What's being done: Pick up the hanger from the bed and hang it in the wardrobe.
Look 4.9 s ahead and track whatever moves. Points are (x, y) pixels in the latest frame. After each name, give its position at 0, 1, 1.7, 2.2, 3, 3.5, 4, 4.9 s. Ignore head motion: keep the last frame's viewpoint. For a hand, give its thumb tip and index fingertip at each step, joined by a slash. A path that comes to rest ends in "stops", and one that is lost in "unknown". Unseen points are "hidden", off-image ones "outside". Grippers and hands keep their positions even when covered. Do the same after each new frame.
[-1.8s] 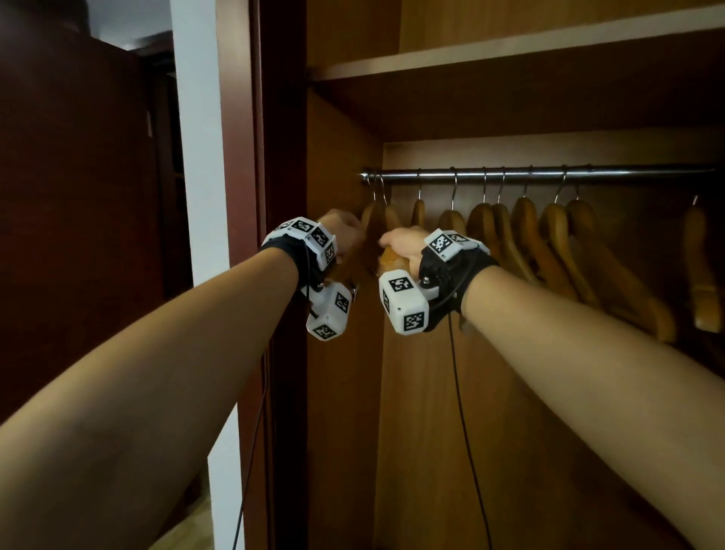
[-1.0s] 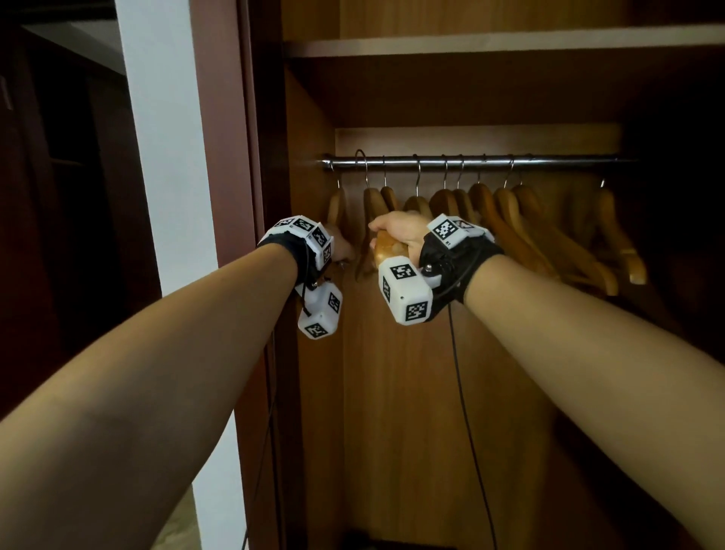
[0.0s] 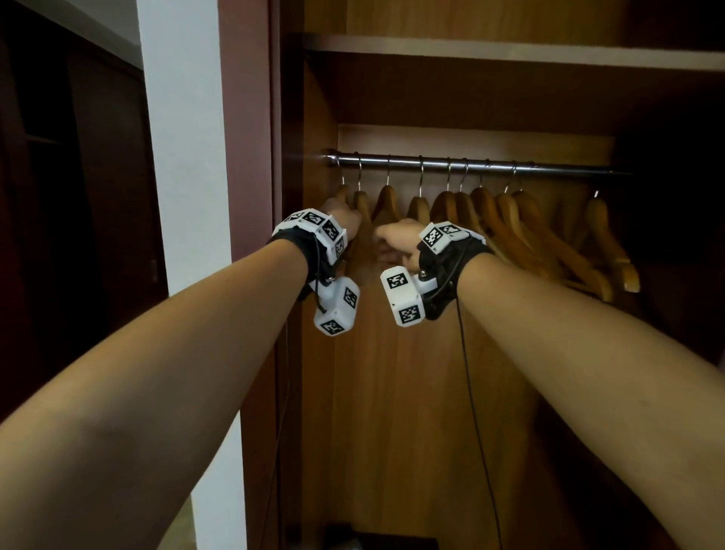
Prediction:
left hand: (358, 212)/(349, 215) (690, 291)/(698, 300) unknown
right hand: (371, 236)/(369, 242) outside unknown

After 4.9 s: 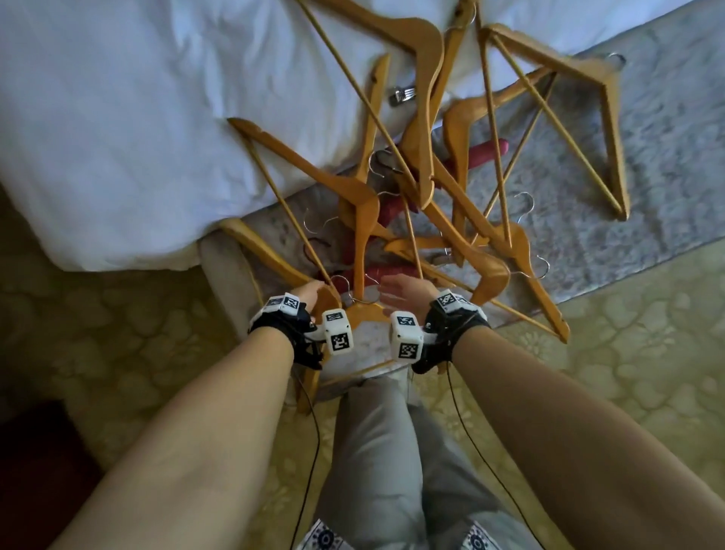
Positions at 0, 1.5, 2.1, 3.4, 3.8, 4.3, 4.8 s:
thick wooden hanger with bar: (304, 281) (129, 286) hidden hidden hidden hidden hidden
left hand: (334, 283)/(333, 296) (265, 191)/(255, 205) unknown
right hand: (388, 282)/(380, 284) (369, 255)/(349, 235) unknown

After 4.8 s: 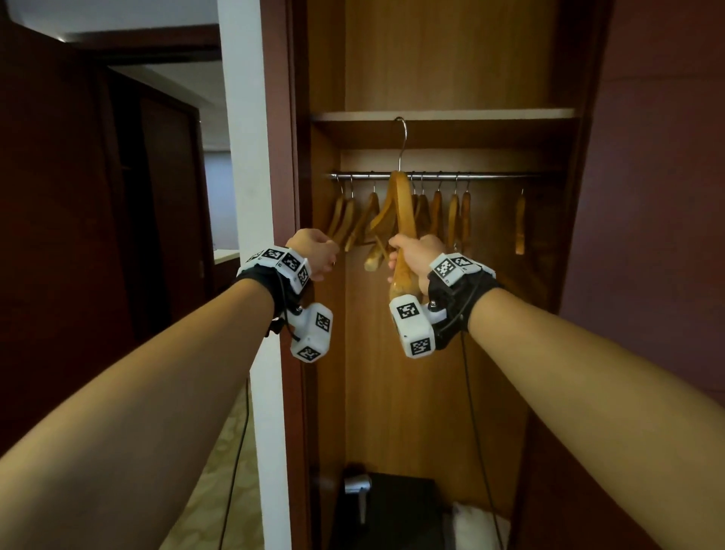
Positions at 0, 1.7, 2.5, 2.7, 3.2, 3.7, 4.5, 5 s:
thick wooden hanger with bar: (401, 210) (384, 217) (368, 227) (368, 227) (368, 227) (368, 227) hidden hidden
left hand: (334, 249)/(336, 249) (380, 236)/(381, 227) (354, 230)/(357, 233) (349, 234)/(355, 238) (410, 261)/(411, 264) (586, 356)/(591, 354) unknown
right hand: (390, 241)/(391, 253) (382, 230)/(385, 237) (366, 243)/(370, 247) (372, 251)/(370, 251) (436, 270)/(428, 273) (695, 398)/(685, 390) unknown

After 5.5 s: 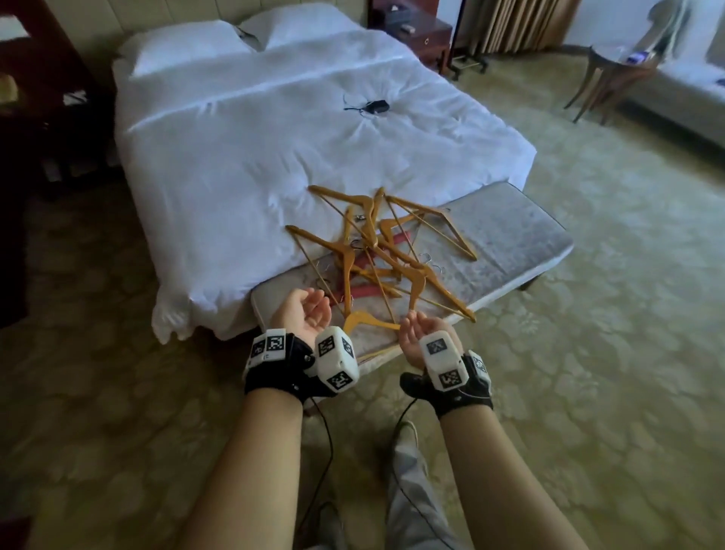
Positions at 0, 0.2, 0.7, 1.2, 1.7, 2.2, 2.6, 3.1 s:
slim light wooden hanger: (361, 323) (361, 323) (361, 323) (361, 318) (362, 325) (356, 283) (346, 213) (293, 115)
left hand: (311, 295)/(314, 293) (346, 278)/(350, 279) (354, 288)/(359, 288) (353, 308)/(350, 316) (359, 319)/(343, 328) (356, 266)/(350, 282) (344, 188)/(331, 214) (306, 62)/(284, 114)
right hand: (414, 317)/(412, 311) (431, 307)/(431, 302) (439, 312)/(436, 308) (406, 327)/(405, 323) (397, 316)/(387, 318) (389, 278)/(386, 280) (382, 209)/(379, 212) (341, 121)/(340, 127)

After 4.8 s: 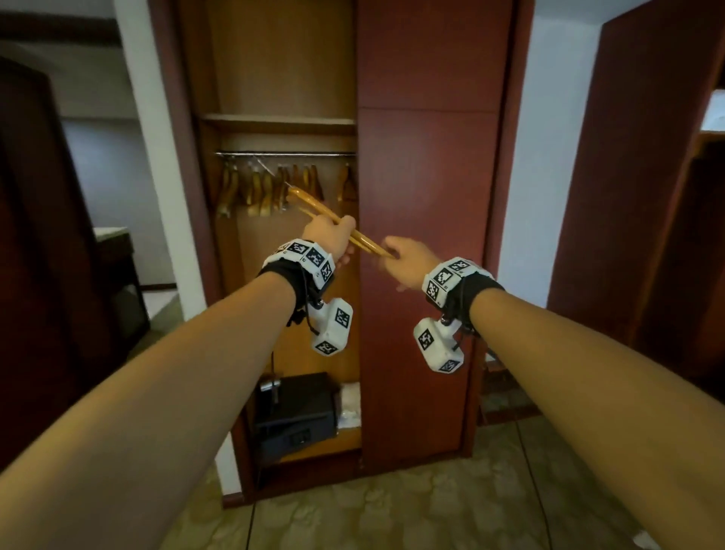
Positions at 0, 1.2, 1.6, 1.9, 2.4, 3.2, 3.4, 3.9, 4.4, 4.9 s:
slim light wooden hanger: (326, 212) (267, 168) (246, 166) (244, 171) (246, 172) (245, 179) (238, 181) (238, 181) (238, 181) hidden
left hand: (350, 221)/(352, 241) (238, 187)/(239, 195) (222, 180)/(225, 185) (226, 181)/(228, 185) (239, 182)/(235, 182) (242, 186)/(240, 188) (237, 186)/(237, 188) (235, 187)/(239, 190) (291, 204)/(293, 206) (389, 225)/(390, 226)
right hand: (375, 261)/(381, 266) (272, 185)/(270, 193) (246, 179)/(245, 187) (244, 179)/(243, 189) (248, 178)/(247, 186) (244, 187)/(247, 194) (241, 194)/(246, 199) (250, 198)/(246, 202) (303, 210)/(298, 212) (404, 227)/(401, 234)

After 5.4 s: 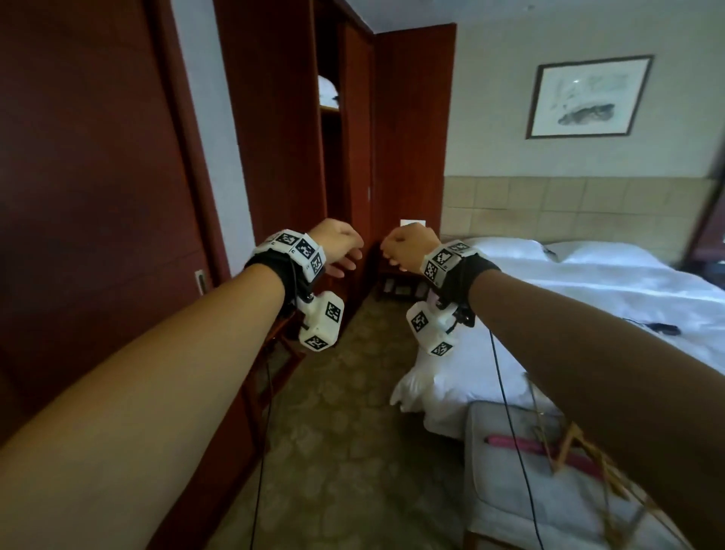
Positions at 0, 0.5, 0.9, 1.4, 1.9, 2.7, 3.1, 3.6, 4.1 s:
notched wooden hanger with bar: hidden hidden (614, 394) (614, 394) (614, 394) (614, 394) (614, 394) (619, 389) (619, 353)
left hand: (360, 240)/(365, 246) (517, 257)/(518, 262) (590, 291)/(589, 297) (661, 341)/(663, 344) (677, 375)/(678, 378) (619, 391)/(622, 392) (607, 401)/(600, 412) (607, 391)/(614, 388) (625, 363)/(615, 371)
right hand: (383, 245)/(381, 255) (544, 267)/(539, 276) (631, 299)/(629, 310) (710, 364)/(704, 374) outside (664, 412)/(660, 412) (638, 415)/(637, 412) (627, 395)/(627, 397) (653, 378)/(648, 376)

